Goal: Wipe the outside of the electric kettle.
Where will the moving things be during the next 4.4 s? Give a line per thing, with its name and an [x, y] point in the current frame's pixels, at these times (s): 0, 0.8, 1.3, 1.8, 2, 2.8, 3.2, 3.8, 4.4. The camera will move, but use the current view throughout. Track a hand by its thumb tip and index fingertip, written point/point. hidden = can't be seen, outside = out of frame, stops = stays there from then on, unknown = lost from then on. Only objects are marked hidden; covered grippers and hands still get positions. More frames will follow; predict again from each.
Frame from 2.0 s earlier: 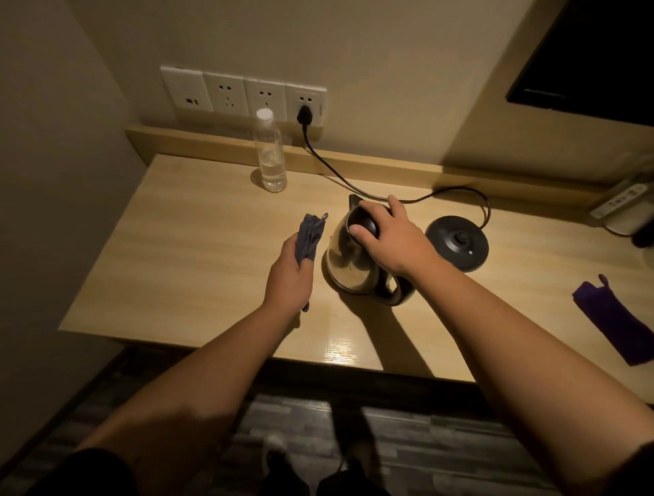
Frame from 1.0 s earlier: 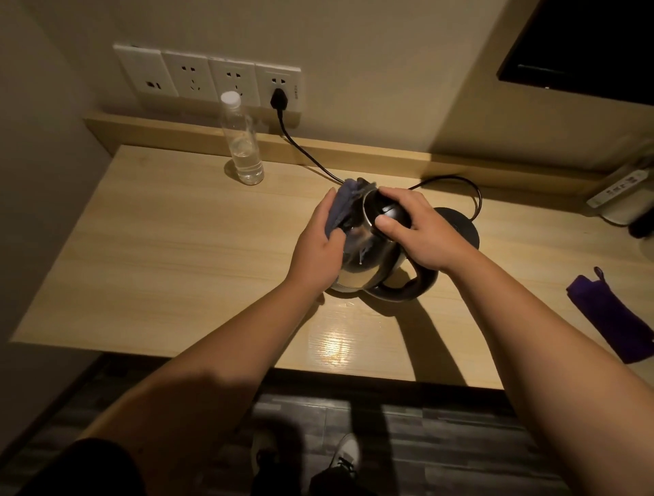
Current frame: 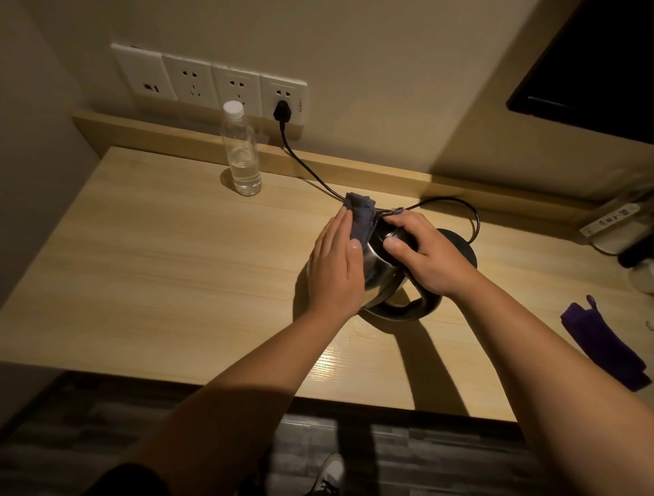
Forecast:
stainless steel electric kettle: [375, 263] [376, 245] [362, 234] [377, 223] [374, 220] [355, 210] [349, 196] [342, 198] [349, 202]
blue-gray cleaning cloth: [357, 221] [349, 215] [322, 226] [351, 225] [347, 225] [372, 233] [343, 213] [329, 215] [324, 220]
left hand: [351, 238]/[347, 208] [341, 227]/[337, 202] [323, 243]/[308, 216] [356, 254]/[341, 221] [357, 255]/[339, 221] [380, 268]/[373, 229] [353, 237]/[334, 202] [330, 235]/[315, 203] [308, 222]/[312, 209]
right hand: [384, 238]/[383, 216] [388, 202]/[387, 195] [378, 189]/[378, 182] [404, 184]/[399, 188] [397, 179]/[393, 183] [399, 176]/[401, 180] [361, 170]/[369, 166] [380, 209]/[374, 215] [340, 214]/[370, 210]

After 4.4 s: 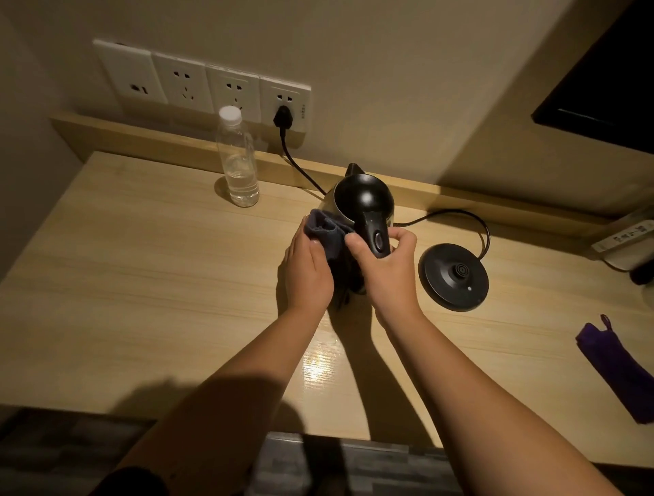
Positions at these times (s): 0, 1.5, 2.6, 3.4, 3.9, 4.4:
stainless steel electric kettle: [358, 220] [363, 239] [389, 241] [363, 263] [361, 278] [368, 278]
blue-gray cleaning cloth: [329, 237] [325, 218] [367, 214] [317, 277] [317, 273] [328, 292]
left hand: [312, 240]/[316, 225] [323, 218]/[316, 202] [359, 202]/[366, 208] [311, 237]/[323, 247] [313, 236]/[329, 248] [313, 253]/[330, 260]
right hand: [349, 235]/[381, 229] [378, 255]/[402, 231] [417, 257]/[433, 242] [395, 279]/[410, 255] [417, 266]/[397, 228] [374, 240]/[414, 208]

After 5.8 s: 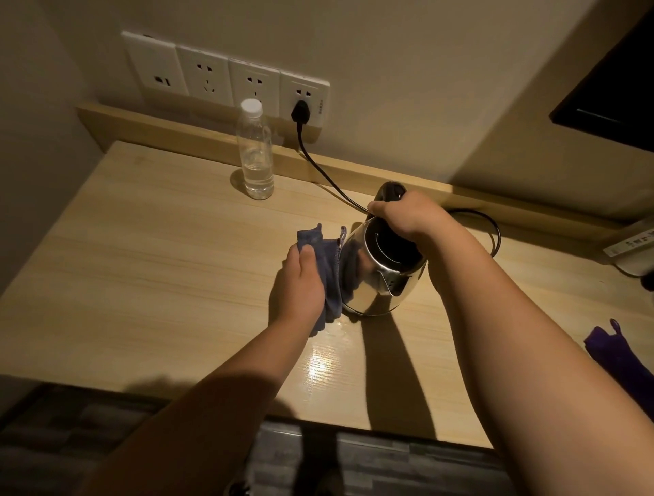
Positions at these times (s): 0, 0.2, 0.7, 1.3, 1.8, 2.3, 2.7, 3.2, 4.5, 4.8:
stainless steel electric kettle: [378, 263] [383, 265] [408, 270] [412, 271] [410, 274] [405, 275] [398, 268] [391, 265] [381, 264] [382, 266]
blue-gray cleaning cloth: [324, 274] [327, 273] [368, 245] [398, 250] [401, 254] [389, 263] [345, 261] [341, 259] [346, 261] [355, 246]
left hand: [307, 243]/[318, 248] [308, 241]/[320, 245] [351, 221]/[363, 226] [401, 249]/[408, 236] [399, 253]/[406, 243] [391, 271]/[395, 247] [337, 262]/[335, 244] [338, 264]/[336, 245] [343, 267]/[332, 239] [350, 229]/[359, 246]
right hand: [371, 205]/[390, 206] [376, 206]/[392, 211] [418, 218]/[420, 216] [411, 215]/[412, 220] [407, 216]/[410, 219] [410, 217]/[411, 221] [425, 223]/[426, 233] [412, 212]/[413, 228] [402, 211]/[404, 225] [400, 211]/[406, 224]

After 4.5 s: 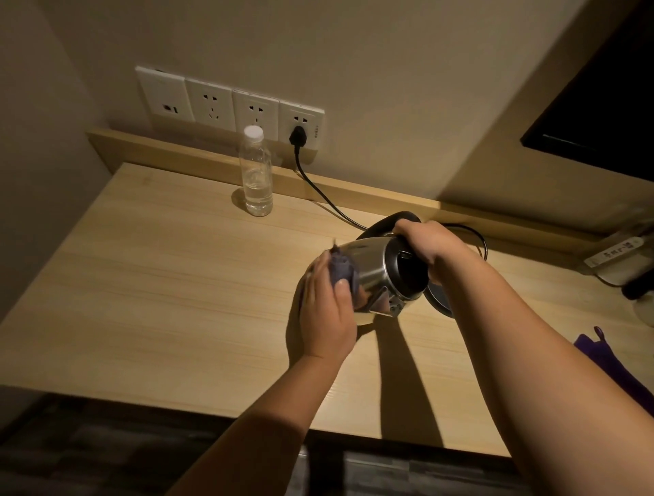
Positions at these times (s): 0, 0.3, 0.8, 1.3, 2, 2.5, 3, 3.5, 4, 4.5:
stainless steel electric kettle: [373, 274] [375, 276] [379, 297] [376, 298] [382, 287] [387, 294] stops
blue-gray cleaning cloth: [341, 272] [349, 257] [344, 283] [330, 298] [315, 321] [264, 337] [225, 389] [232, 371] [233, 373] [268, 354]
left hand: [339, 277]/[328, 251] [344, 242]/[353, 257] [347, 253]/[359, 269] [332, 264]/[339, 280] [309, 280]/[320, 297] [295, 314]/[297, 308] [254, 380]/[248, 340] [204, 318]/[218, 313] [189, 327]/[202, 316] [212, 388]/[222, 383]
right hand: [392, 225]/[394, 238] [390, 225]/[396, 237] [378, 239]/[393, 239] [376, 239]/[389, 240] [408, 230]/[408, 237] [383, 240]/[391, 216] [269, 350]/[270, 334] [256, 365]/[258, 301] [279, 343]/[275, 331] [295, 398]/[292, 391]

